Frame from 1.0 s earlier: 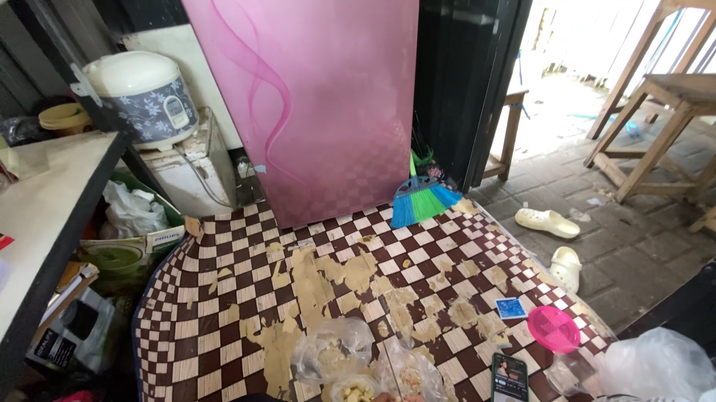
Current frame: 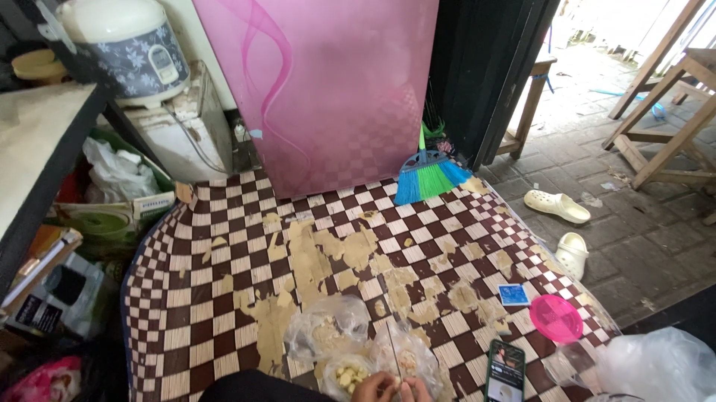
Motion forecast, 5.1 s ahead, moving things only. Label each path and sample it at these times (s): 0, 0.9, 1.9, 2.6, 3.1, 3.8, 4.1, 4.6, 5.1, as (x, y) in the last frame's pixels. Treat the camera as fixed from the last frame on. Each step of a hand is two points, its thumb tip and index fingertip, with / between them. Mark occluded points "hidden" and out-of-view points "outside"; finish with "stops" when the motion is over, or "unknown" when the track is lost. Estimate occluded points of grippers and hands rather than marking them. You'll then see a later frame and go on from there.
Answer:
steel kitchen knife: (396, 360) (407, 369) (415, 370) (415, 369) (414, 369) (412, 371) (409, 366) (402, 361) (404, 359)
left hand: (396, 384)/(393, 386) (397, 374)/(399, 368) (400, 372)/(401, 358) (403, 375)/(407, 364) (395, 366)/(395, 363) (397, 364)/(398, 361) (397, 369)/(398, 363) stops
right hand: (405, 383)/(402, 384) (410, 380)/(405, 387) (418, 381)/(416, 384) (420, 381)/(417, 383) (418, 380)/(415, 383) (414, 378)/(407, 373) stops

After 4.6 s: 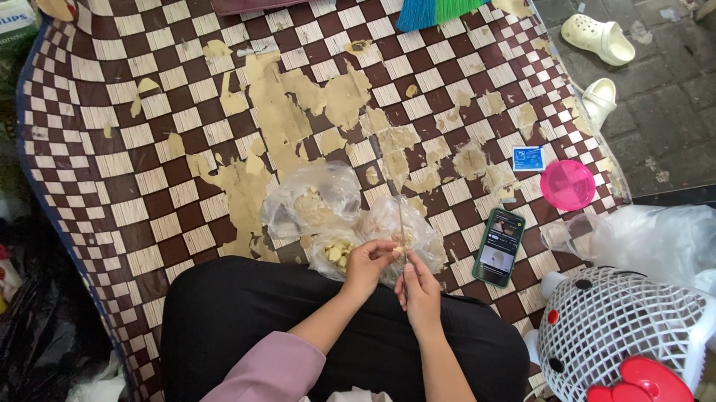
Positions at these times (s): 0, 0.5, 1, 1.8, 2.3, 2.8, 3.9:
right hand: (408, 266)/(406, 249) (410, 266)/(408, 251) (411, 266)/(408, 251) (410, 267)/(407, 253) (413, 263)/(415, 250) (415, 265)/(412, 251) (387, 295)/(423, 257)

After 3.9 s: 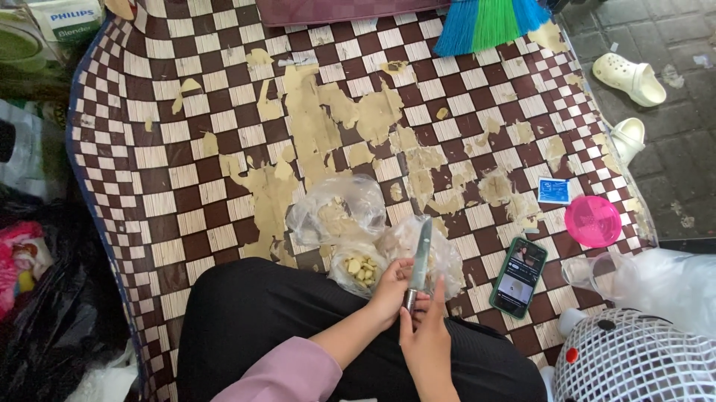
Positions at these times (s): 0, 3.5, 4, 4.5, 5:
steel kitchen knife: (418, 268) (412, 275) (401, 271) (400, 261) (405, 276)
smartphone in green case: (518, 277) hidden outside outside hidden
left hand: (414, 281)/(415, 264) (413, 282)/(412, 266) (408, 286)/(406, 263) (403, 276)/(403, 254) (410, 275)/(407, 261)
right hand: (403, 313)/(442, 279) outside outside outside (401, 350)/(452, 314)

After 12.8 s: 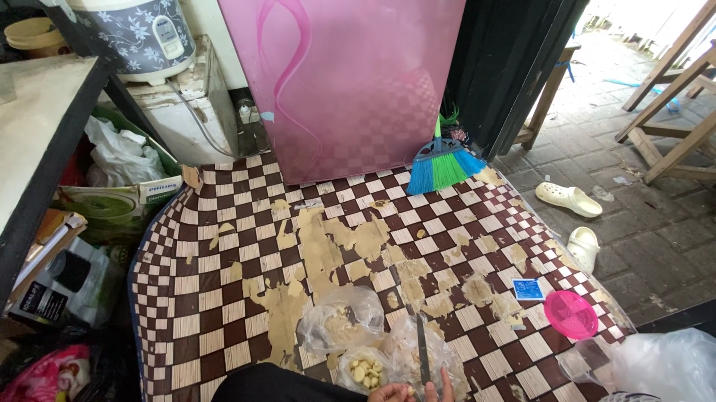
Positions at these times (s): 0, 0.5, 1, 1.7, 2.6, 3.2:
steel kitchen knife: (424, 357) (426, 357) (429, 357) (443, 380) (427, 354) (425, 350)

